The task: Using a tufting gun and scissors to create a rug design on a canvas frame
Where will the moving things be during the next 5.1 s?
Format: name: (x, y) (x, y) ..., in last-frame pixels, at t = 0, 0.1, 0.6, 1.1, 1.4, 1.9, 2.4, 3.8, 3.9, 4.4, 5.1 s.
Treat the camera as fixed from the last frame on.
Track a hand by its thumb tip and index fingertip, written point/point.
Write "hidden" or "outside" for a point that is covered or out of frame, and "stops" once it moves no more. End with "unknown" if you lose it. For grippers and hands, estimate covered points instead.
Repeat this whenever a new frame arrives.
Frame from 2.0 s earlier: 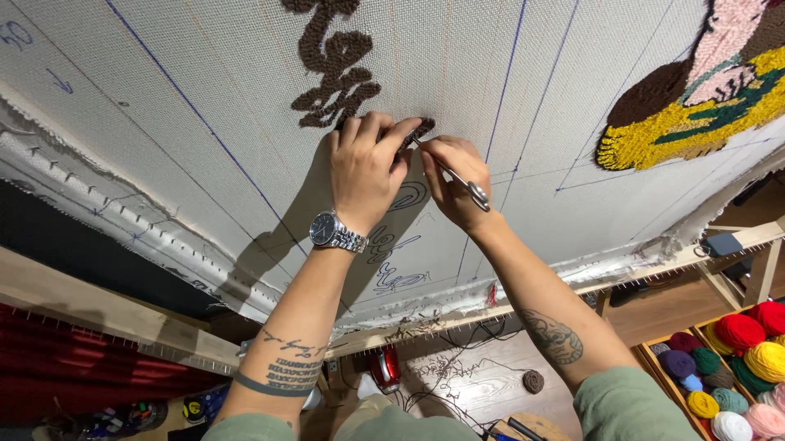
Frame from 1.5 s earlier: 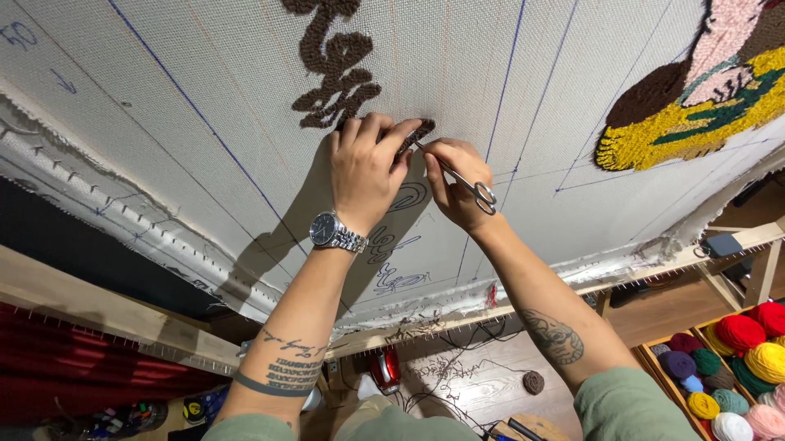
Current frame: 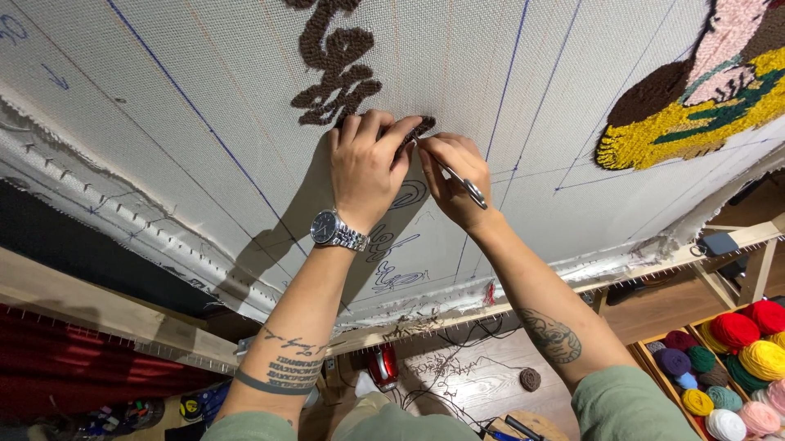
small silver scissors: (456, 175) (462, 177) (466, 176) (461, 173) (467, 176) (463, 176) (465, 170) (480, 168) (490, 169) (493, 172) (502, 174)
left hand: (405, 148)/(417, 119) (406, 143)/(417, 120) (412, 151)/(418, 125) (411, 146)/(419, 124) (409, 146)/(419, 123) (409, 146)/(417, 124) (408, 145)/(415, 126) (408, 150)/(422, 120) (408, 154)/(424, 123) (406, 174)/(390, 166) (390, 195)/(387, 193)
right hand: (421, 151)/(418, 147) (428, 154)/(423, 149) (432, 151)/(426, 145) (427, 149)/(424, 143) (434, 151)/(429, 145) (430, 151)/(424, 149) (432, 146)/(429, 141) (447, 147)/(437, 145) (455, 149)/(437, 149) (479, 169)/(463, 198) (477, 168)/(465, 189)

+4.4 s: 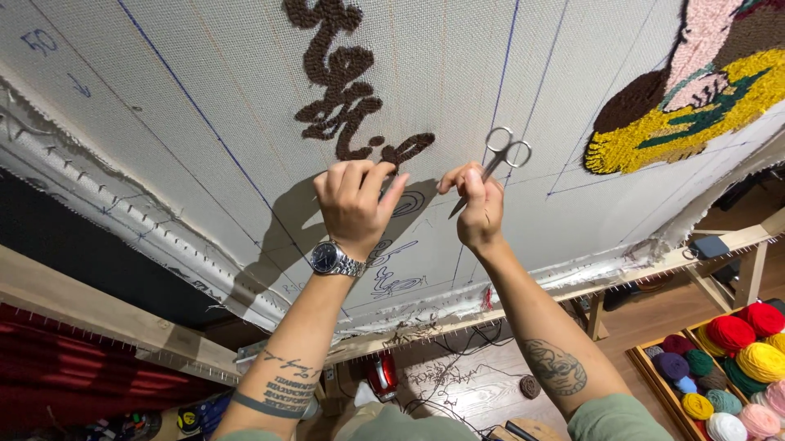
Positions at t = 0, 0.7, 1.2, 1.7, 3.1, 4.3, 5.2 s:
small silver scissors: (486, 173) (494, 175) (497, 180) (444, 236) (446, 200) (442, 185) (450, 190)
left hand: (404, 177)/(389, 169) (389, 195)/(386, 194) (391, 173)/(390, 171) (417, 188)/(426, 196) (421, 174)/(425, 185) (422, 174)/(420, 166) (420, 168)/(418, 160)
right hand: (472, 171)/(458, 199) (470, 169)/(460, 190) (471, 169)/(458, 182) (422, 211)/(417, 203) (444, 224)/(457, 210) (441, 202)/(452, 191) (449, 208)/(462, 196)

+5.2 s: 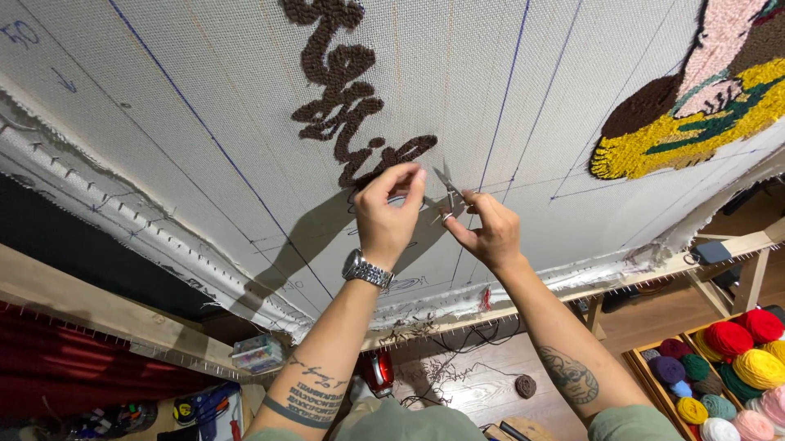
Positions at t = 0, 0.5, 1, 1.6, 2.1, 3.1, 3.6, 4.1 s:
small silver scissors: (451, 194) (466, 198) (467, 200) (459, 192) (457, 190) (446, 177) (453, 186) (456, 177)
left hand: (422, 173)/(420, 164) (437, 173)/(434, 162) (434, 185)/(421, 143) (437, 204)/(423, 155) (435, 200)/(422, 148) (431, 210)/(430, 160) (438, 216)/(436, 171) (444, 212)/(440, 161)
right hand: (450, 213)/(463, 200) (448, 219)/(463, 200) (455, 217)/(468, 209) (458, 215)/(466, 200) (457, 215)/(465, 196) (456, 200)/(461, 192) (456, 206)/(462, 197) (463, 198)/(470, 187)

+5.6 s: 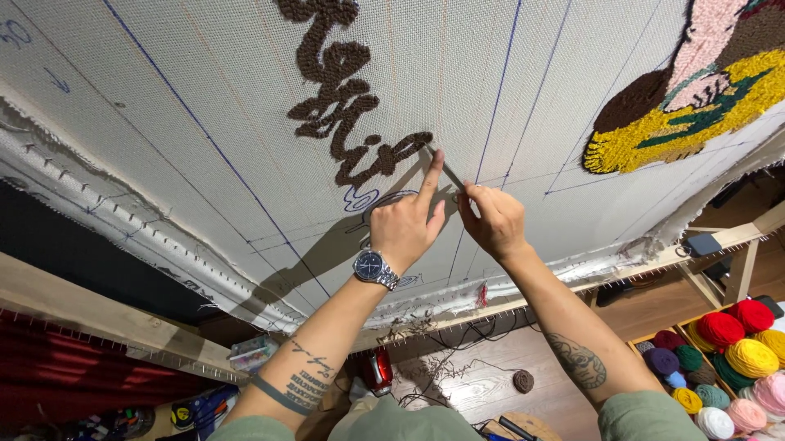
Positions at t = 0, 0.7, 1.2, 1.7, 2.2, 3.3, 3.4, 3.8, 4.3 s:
small silver scissors: (451, 175) (448, 177) (445, 172) (443, 174) (443, 176) (443, 174) (444, 173) (442, 181) (437, 182)
left hand: (442, 206)/(438, 152) (437, 205)/(433, 152) (435, 204)/(429, 152) (434, 207)/(430, 157) (432, 208)/(427, 157) (433, 205)/(428, 154) (434, 204)/(429, 153) (432, 211)/(425, 161) (426, 209)/(419, 159)
right hand: (463, 193)/(464, 187) (457, 191)/(459, 188) (455, 192)/(459, 182) (455, 194)/(459, 184) (453, 193)/(458, 185) (452, 194)/(456, 184) (451, 192)/(455, 184) (448, 200)/(453, 190) (443, 196)/(447, 187)

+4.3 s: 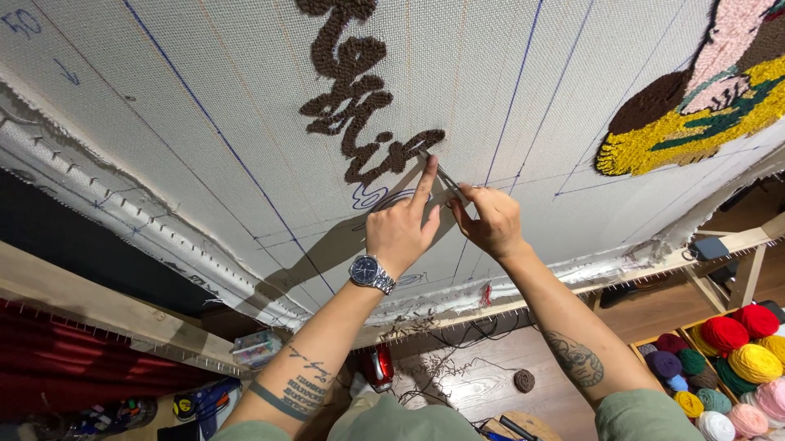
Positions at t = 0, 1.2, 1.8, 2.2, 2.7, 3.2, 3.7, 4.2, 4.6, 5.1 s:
small silver scissors: (449, 183) (467, 182) (460, 194) (436, 199) (487, 191) (462, 181) (452, 182) (453, 178) (456, 177) (446, 179)
left hand: (437, 210)/(432, 158) (436, 159)/(430, 140) (464, 201)/(452, 180) (440, 208)/(438, 203) (416, 159)/(419, 130) (407, 152)/(409, 110) (399, 135)/(410, 109) stops
right hand: (455, 196)/(459, 188) (466, 204)/(481, 191) (466, 215)/(466, 209) (445, 211)/(441, 199) (462, 169)/(447, 157) (433, 160)/(426, 145) (418, 149)/(411, 142) (422, 150)/(413, 140) (427, 153)/(417, 141) (415, 147)/(409, 142)

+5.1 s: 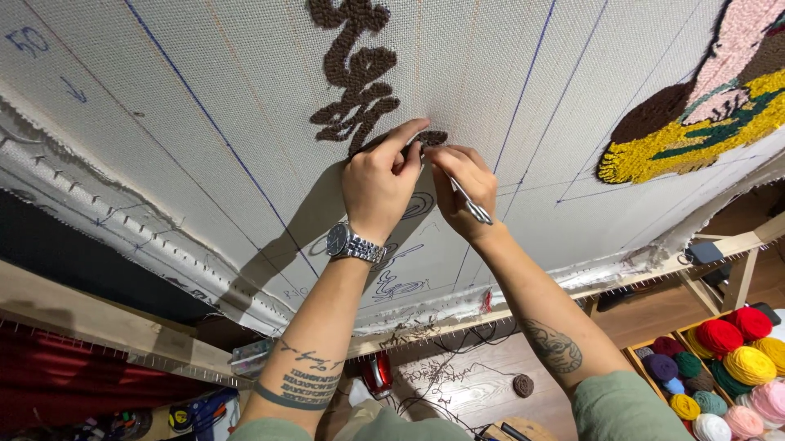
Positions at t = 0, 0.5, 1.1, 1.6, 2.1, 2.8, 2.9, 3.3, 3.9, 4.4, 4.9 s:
small silver scissors: (464, 195) (466, 194) (471, 191) (471, 190) (472, 187) (469, 188) (467, 190) (478, 192) (469, 210) (468, 235) (433, 327)
left hand: (415, 149)/(425, 124) (413, 149)/(424, 123) (413, 149)/(424, 125) (413, 146)/(425, 125) (413, 146)/(425, 125) (414, 152)/(424, 124) (414, 154)/(422, 124) (418, 168)/(424, 124) (410, 200)/(397, 149) (410, 247)/(405, 226) (385, 355)/(391, 348)
right hand: (432, 162)/(426, 157) (432, 162)/(425, 154) (442, 171)/(432, 158) (443, 169)/(431, 158) (443, 166)/(432, 155) (439, 164)/(430, 155) (436, 163)/(427, 155) (446, 169)/(433, 158) (452, 212)/(450, 222) (452, 230)/(441, 235) (438, 339)/(439, 331)

